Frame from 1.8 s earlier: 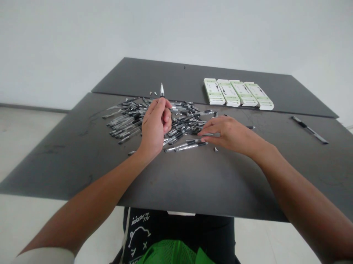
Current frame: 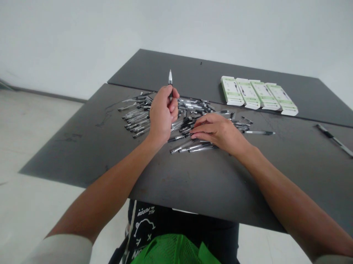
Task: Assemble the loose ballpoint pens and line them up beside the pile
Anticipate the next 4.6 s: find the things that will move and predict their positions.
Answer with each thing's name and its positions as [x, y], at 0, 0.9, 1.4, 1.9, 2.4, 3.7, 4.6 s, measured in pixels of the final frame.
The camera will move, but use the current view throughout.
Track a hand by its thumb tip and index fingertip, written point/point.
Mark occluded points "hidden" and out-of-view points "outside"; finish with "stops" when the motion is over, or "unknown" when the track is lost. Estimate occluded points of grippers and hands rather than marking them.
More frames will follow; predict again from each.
clear ballpoint pen with black grip: [170, 94] [154, 81] [151, 79] [153, 81] [158, 85] [167, 90] [173, 94]
left hand: [179, 77]/[178, 98] [156, 66]/[161, 86] [149, 59]/[158, 85] [155, 69]/[159, 86] [165, 77]/[164, 90] [174, 81]/[171, 96] [178, 88]/[177, 101]
right hand: [193, 137]/[189, 135] [184, 131]/[181, 132] [182, 130]/[180, 131] [212, 123]/[210, 122] [204, 121]/[201, 121] [220, 126]/[216, 126] [219, 122]/[216, 122]

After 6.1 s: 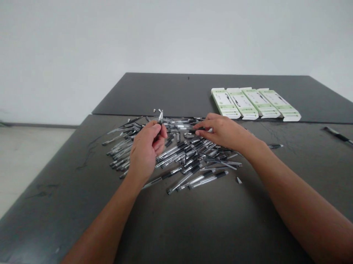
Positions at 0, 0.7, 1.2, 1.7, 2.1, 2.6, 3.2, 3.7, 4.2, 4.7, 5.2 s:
clear ballpoint pen with black grip: [159, 126] [154, 125] [166, 130] [191, 147] [211, 161] [213, 163] [212, 162] [212, 161] [219, 156] outside [347, 157]
clear pen cap with black clip: hidden hidden [188, 134] [211, 129] [230, 140] [230, 143] [221, 151] [220, 153] [223, 147] [333, 136] [324, 144]
left hand: [164, 126]/[164, 137] [159, 123]/[160, 135] [169, 129]/[170, 142] [195, 148]/[194, 163] [217, 164]/[216, 183] [219, 165]/[218, 181] [216, 163]/[216, 175] [216, 164]/[214, 175] [221, 163]/[212, 184] [192, 146]/[200, 147] [176, 131]/[173, 133]
right hand: [197, 132]/[193, 129] [190, 136]/[186, 137] [188, 138]/[186, 139] [211, 123]/[199, 112] [234, 138]/[226, 132] [236, 139]/[228, 131] [225, 149]/[219, 139] [227, 151]/[216, 139] [223, 164]/[213, 166] [338, 140]/[339, 145] [334, 150]/[335, 144]

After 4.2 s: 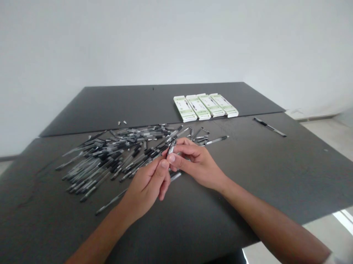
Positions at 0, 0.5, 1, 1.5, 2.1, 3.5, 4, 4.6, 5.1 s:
clear ballpoint pen with black grip: [169, 154] [266, 129] [267, 136] [253, 136] stops
clear pen cap with black clip: [172, 146] [252, 124] [255, 129] stops
clear ballpoint pen with black grip: hidden hidden hidden hidden hidden hidden hidden [172, 157] [188, 185]
silver conical pen tip: hidden hidden hidden hidden hidden hidden hidden [152, 166] [173, 190]
left hand: [169, 159]/[170, 179] [145, 150]/[158, 149] [133, 140]/[132, 141] [143, 146]/[142, 147] [153, 172]/[152, 173] [160, 166]/[156, 167] [147, 167]/[143, 174] [151, 166]/[150, 175] [176, 193]/[174, 199]
right hand: [165, 159]/[164, 163] [255, 126]/[258, 129] [261, 133]/[261, 129] [192, 165]/[188, 162] [184, 176]/[181, 174] [179, 188]/[177, 177] [181, 186]/[177, 182] [186, 172]/[192, 164] [187, 188]/[191, 192]

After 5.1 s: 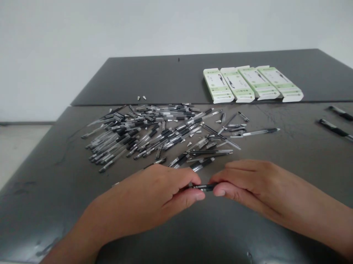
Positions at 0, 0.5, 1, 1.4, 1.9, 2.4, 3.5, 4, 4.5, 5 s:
clear ballpoint pen with black grip: [216, 188] [229, 171] [232, 145] [216, 138] [195, 144] [205, 155] [210, 159] stops
thin black ink refill: hidden hidden [171, 154] [178, 142] hidden hidden hidden hidden hidden hidden
silver conical pen tip: [193, 187] [180, 173] [189, 155] [197, 139] [208, 119] [218, 136] [227, 135] [222, 139] stops
left hand: [197, 193]/[194, 198] [177, 176]/[163, 195] [169, 157]/[167, 157] [172, 152]/[169, 145] [202, 151]/[204, 152] [209, 163]/[211, 170] [215, 168]/[217, 178] [213, 166]/[216, 175] [212, 167]/[215, 174] [212, 166]/[214, 173]
right hand: [216, 193]/[219, 197] [228, 180]/[212, 174] [219, 148]/[209, 143] [202, 142]/[194, 134] [194, 146]/[190, 131] [212, 133]/[205, 140] [215, 141]/[216, 131] [217, 136]/[217, 138] [224, 128]/[215, 130] [208, 145]/[215, 143]

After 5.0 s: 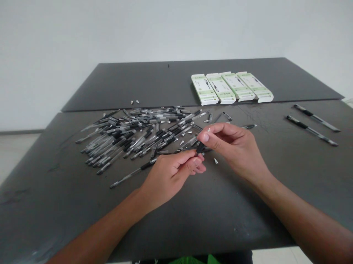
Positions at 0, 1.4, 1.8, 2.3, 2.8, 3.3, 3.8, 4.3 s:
clear ballpoint pen with black grip: [198, 152] [198, 152] [200, 152] [220, 175] [225, 175] [219, 172] [221, 179] [219, 178]
silver conical pen tip: [207, 133] [205, 129] [208, 133] [241, 155] [247, 154] [239, 152] [243, 165] [240, 164]
left hand: [201, 157]/[204, 164] [203, 157]/[205, 167] [204, 159]/[208, 169] [224, 186]/[229, 194] [224, 187]/[227, 200] [218, 181]/[222, 194] [222, 188]/[227, 193] [219, 187]/[223, 193]
right hand: [195, 138]/[201, 137] [207, 133]/[190, 132] [208, 135]/[194, 134] [192, 137]/[190, 134] [185, 139]/[184, 140] [194, 134]/[191, 135] [198, 131]/[193, 135] [194, 125]/[191, 125]

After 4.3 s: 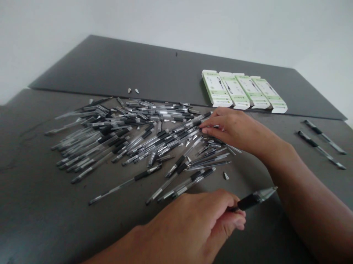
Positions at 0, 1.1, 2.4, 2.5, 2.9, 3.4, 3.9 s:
clear ballpoint pen with black grip: [237, 206] [237, 205] [241, 205] [241, 204] [240, 203] [238, 200] [234, 198]
silver conical pen tip: [268, 193] [270, 193] [277, 191] [277, 190] [273, 188] [271, 184] [262, 182]
left hand: [241, 221]/[241, 226] [244, 223]/[241, 226] [248, 225]/[243, 225] [247, 224]/[244, 224] [245, 221]/[243, 225] [244, 218]/[243, 224] [239, 216]/[237, 221]
right hand: [204, 130]/[199, 129] [190, 137]/[182, 133] [184, 136]/[178, 130] [186, 132]/[180, 129] [198, 119]/[195, 120] [195, 119]/[192, 120] [199, 113]/[190, 113]

